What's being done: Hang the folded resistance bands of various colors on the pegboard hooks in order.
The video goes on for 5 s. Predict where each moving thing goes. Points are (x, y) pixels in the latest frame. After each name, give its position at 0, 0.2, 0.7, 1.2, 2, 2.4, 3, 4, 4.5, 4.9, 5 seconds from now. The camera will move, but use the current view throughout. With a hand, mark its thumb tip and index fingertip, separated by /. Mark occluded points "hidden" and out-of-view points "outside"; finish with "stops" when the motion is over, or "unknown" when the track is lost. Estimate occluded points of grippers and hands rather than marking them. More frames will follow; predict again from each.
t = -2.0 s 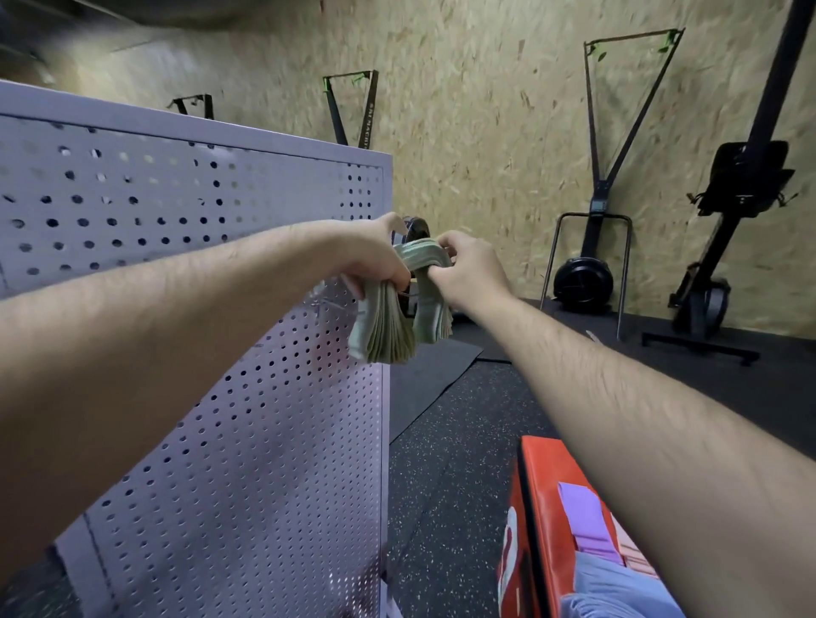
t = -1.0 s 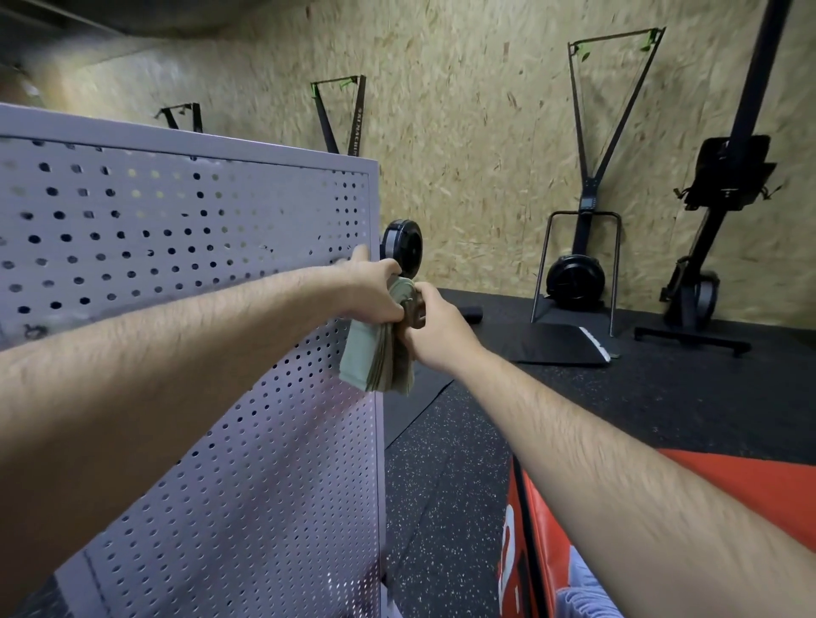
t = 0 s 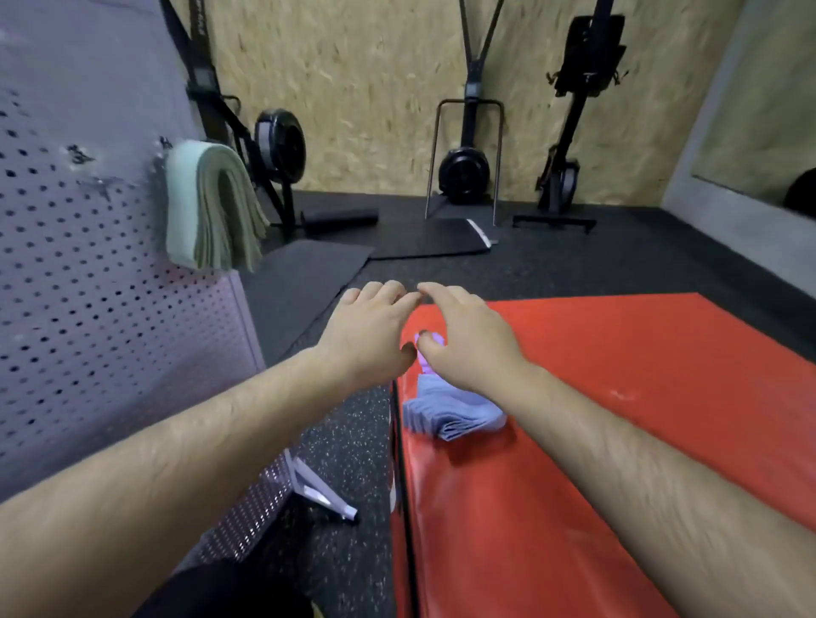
bundle of blue resistance bands: (450, 408) (450, 408) (464, 415) (441, 416) (374, 299) (273, 287) (166, 189) (155, 215) (146, 233) (157, 244) (156, 247)
left hand: (411, 347)/(417, 299) (447, 395)/(448, 355) (453, 381)/(453, 371) (442, 362)/(456, 344) (357, 260)/(375, 197) (225, 211)/(248, 185) (113, 96)/(113, 90) (124, 149)/(131, 133) (111, 176)/(125, 155) (126, 221)/(118, 160) (137, 220)/(112, 159)
right hand: (425, 333)/(423, 286) (481, 386)/(483, 351) (488, 400)/(506, 402) (468, 389)/(477, 377) (374, 250)/(371, 215) (278, 307)/(292, 284) (189, 158)/(173, 123) (178, 199)/(178, 155) (167, 223)/(168, 186) (156, 225)/(176, 201) (165, 228)/(173, 202)

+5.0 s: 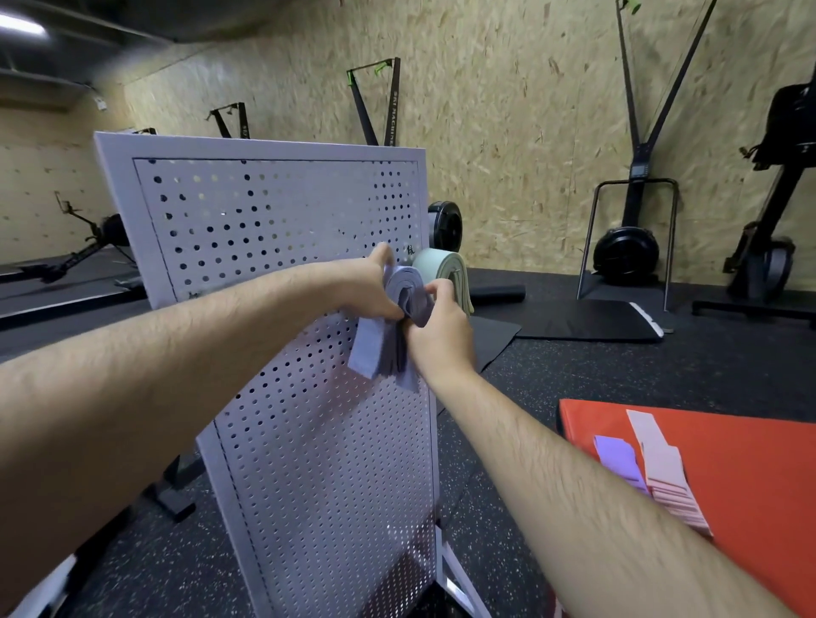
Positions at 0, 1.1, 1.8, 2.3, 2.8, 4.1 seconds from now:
left hand: (397, 312)/(386, 266) (415, 305)/(423, 260) (622, 522)/(618, 462) (662, 464)/(649, 450) (669, 474)/(657, 463) (644, 474)/(650, 477)
right hand: (411, 318)/(421, 299) (432, 302)/(434, 269) (661, 524)/(660, 491) (690, 454)/(691, 455) (655, 442)/(667, 444) (649, 465)/(669, 459)

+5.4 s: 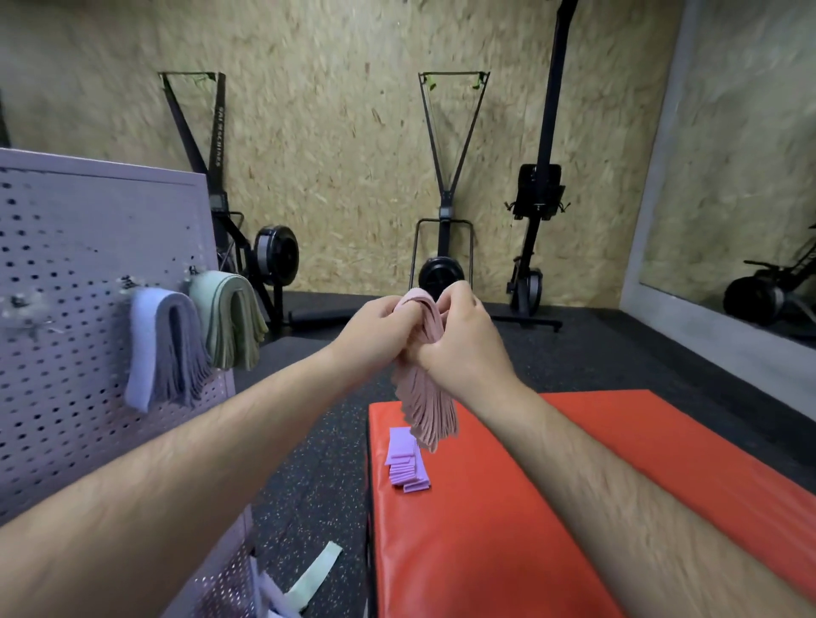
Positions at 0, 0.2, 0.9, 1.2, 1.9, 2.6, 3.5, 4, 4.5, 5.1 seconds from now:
bundle of pink resistance bands: (423, 370) (395, 366) (268, 369) (163, 395) (55, 347) (56, 387) (70, 397) stops
left hand: (414, 314)/(417, 331) (390, 308)/(402, 326) (278, 329)/(265, 335) (191, 355)/(156, 269) (39, 309)/(68, 267) (60, 350)/(73, 316) (270, 467)/(271, 398) (375, 489)/(374, 453) (400, 479)/(388, 444) (400, 444)/(382, 438)
right hand: (405, 338)/(439, 312) (371, 342)/(410, 315) (290, 317)/(300, 302) (180, 316)/(186, 298) (85, 278)/(92, 271) (91, 350)/(75, 335) (287, 441)/(282, 407) (400, 487)/(403, 466) (409, 447)/(424, 449) (394, 454)/(403, 452)

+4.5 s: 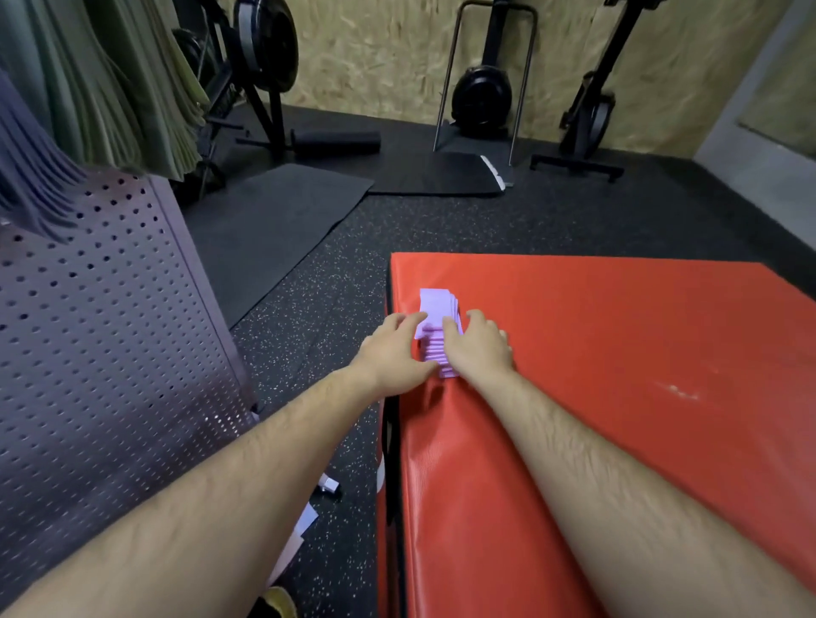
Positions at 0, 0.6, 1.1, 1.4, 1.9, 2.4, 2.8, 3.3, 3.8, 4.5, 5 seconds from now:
bundle of purple resistance bands: (439, 329) (439, 338) (471, 323) (469, 312) (97, 186) hidden hidden outside outside outside outside
left hand: (438, 364)/(421, 313) (441, 317)/(412, 304) (451, 273)/(456, 253) (455, 218)/(439, 223) outside unknown
right hand: (450, 320)/(469, 322) (428, 328)/(442, 325) (443, 296)/(468, 289) (425, 285)/(457, 260) (180, 35)/outside unknown

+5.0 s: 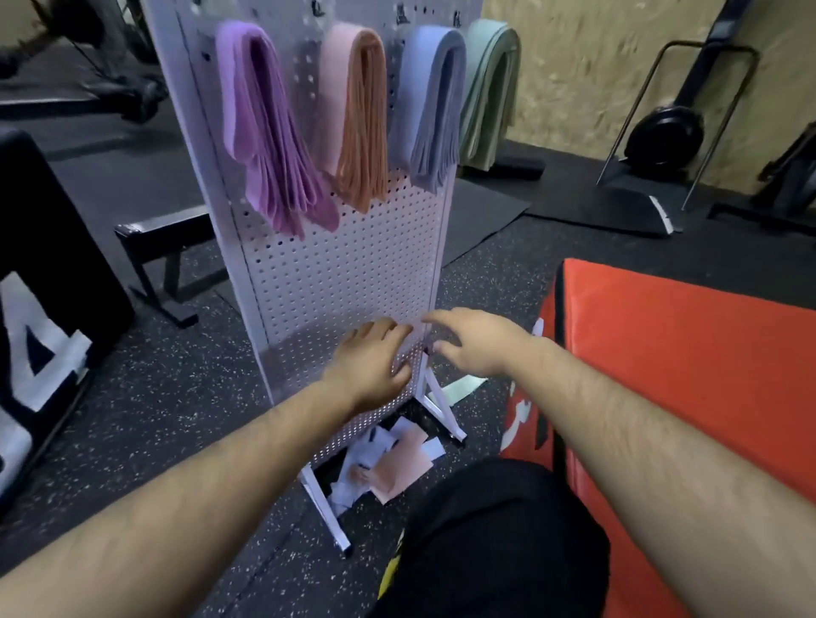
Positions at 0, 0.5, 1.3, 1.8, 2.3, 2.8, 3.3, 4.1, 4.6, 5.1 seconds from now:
loose pink resistance bands: (399, 465) (399, 465) (399, 465) (409, 465) (408, 477) (409, 470) (401, 468) (501, 341) (525, 281) (549, 289)
left hand: (411, 360)/(409, 321) (401, 431)/(399, 413) (382, 491)/(378, 491) (390, 484)/(401, 482) (388, 518)/(382, 499) (403, 488)/(404, 492) (402, 445)/(405, 442) (498, 294)/(498, 273) (531, 238)/(536, 213) (548, 174)/(547, 149)
right hand: (435, 340)/(423, 313) (426, 440)/(418, 420) (414, 480)/(411, 463) (423, 474)/(417, 461) (420, 492)/(413, 488) (412, 491)/(414, 487) (439, 440)/(433, 433) (543, 290)/(532, 294) (549, 240)/(565, 236) (577, 169)/(577, 188)

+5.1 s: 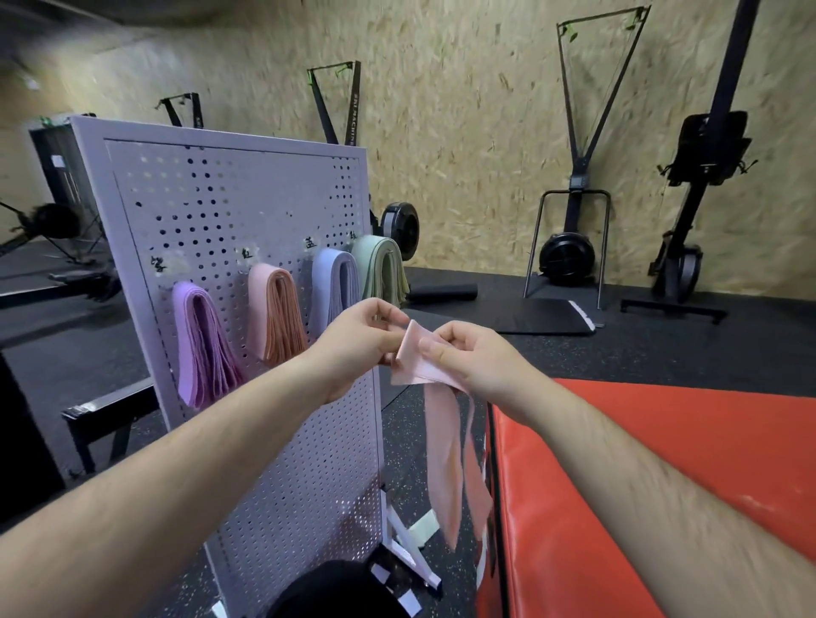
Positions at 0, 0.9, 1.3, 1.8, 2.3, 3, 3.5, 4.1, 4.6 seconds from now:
loose pink resistance bands: (440, 420) (421, 392) (368, 350) (358, 308) (306, 270) (268, 255) (251, 269) (249, 283) (266, 292)
left hand: (406, 345)/(405, 327) (399, 301)/(413, 287) (363, 236)/(376, 225) (310, 195)/(311, 195) (238, 174)/(242, 178) (199, 213)/(211, 216) (194, 232)/(204, 236) (224, 264)/(225, 271) (250, 304)/(234, 297)
right hand: (419, 343)/(425, 353) (388, 370)/(399, 360) (342, 314)/(386, 278) (345, 299)/(351, 311) (322, 249)/(312, 251) (277, 248)/(279, 249) (280, 249)/(255, 262) (258, 269)/(252, 271) (253, 266)/(253, 264)

